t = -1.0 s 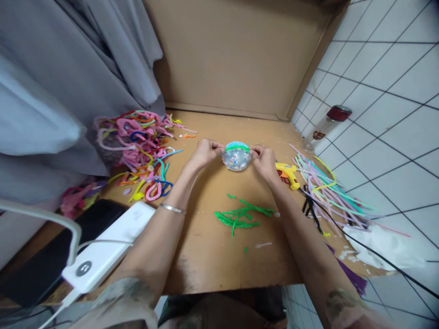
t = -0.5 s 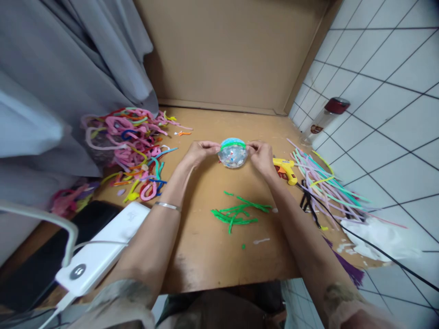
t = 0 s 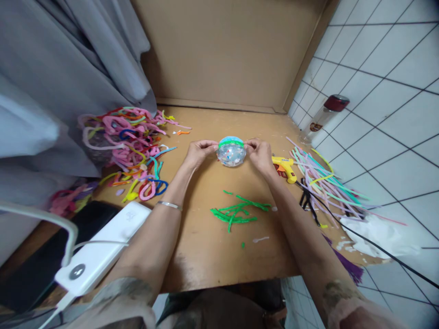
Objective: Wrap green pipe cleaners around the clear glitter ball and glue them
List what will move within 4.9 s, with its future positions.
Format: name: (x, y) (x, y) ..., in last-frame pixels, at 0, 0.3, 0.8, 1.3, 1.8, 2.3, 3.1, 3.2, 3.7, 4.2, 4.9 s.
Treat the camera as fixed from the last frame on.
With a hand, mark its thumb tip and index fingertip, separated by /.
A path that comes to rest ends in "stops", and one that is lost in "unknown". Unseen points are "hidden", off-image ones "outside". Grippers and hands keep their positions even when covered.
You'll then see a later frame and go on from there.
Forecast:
left hand: (222, 147)/(218, 147) (222, 147)/(218, 147) (223, 147)/(218, 147) (222, 147)/(218, 147) (221, 145)/(220, 147) (223, 145)/(220, 148) (221, 145)/(219, 148) (221, 145)/(219, 148) (221, 145)/(218, 140) (221, 146)/(220, 144) (224, 136)/(221, 134)
right hand: (246, 146)/(240, 146) (246, 146)/(240, 146) (246, 147)/(240, 145) (247, 146)/(241, 146) (246, 148)/(241, 147) (247, 147)/(241, 146) (246, 147)/(241, 146) (246, 147)/(241, 146) (247, 148)/(238, 138) (247, 149)/(233, 140) (241, 149)/(227, 144)

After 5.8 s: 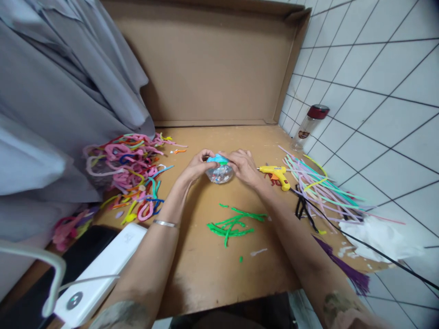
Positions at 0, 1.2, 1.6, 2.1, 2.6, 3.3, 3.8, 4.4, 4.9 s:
right hand: (227, 163)/(216, 154) (232, 165)/(231, 167) (233, 164)/(230, 166) (231, 165)/(230, 167) (232, 165)/(231, 164) (234, 166)/(228, 165) (230, 164)/(226, 165) (227, 159)/(232, 167) (229, 160)/(234, 167)

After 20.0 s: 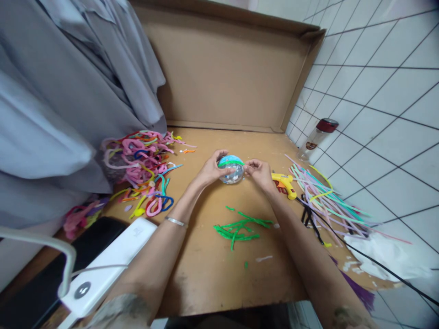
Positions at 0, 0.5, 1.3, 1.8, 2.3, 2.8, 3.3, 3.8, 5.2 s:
green pipe cleaner: (233, 162) (230, 158) (234, 184) (236, 198) (237, 201) (238, 199) (238, 198) (237, 196) (246, 184)
left hand: (235, 171)/(228, 154) (230, 160)/(227, 154) (242, 173)/(241, 181) (244, 183)/(243, 188) (243, 186)/(243, 191) (242, 186)/(241, 191) (243, 182)/(241, 191) (245, 181)/(242, 189) (247, 188)/(244, 192)
right hand: (243, 165)/(243, 167) (244, 164)/(244, 165) (245, 173)/(244, 173) (246, 179)/(248, 181) (243, 181)/(247, 185) (241, 185)/(245, 185) (242, 184)/(246, 185) (243, 184)/(246, 185) (263, 170)/(266, 177)

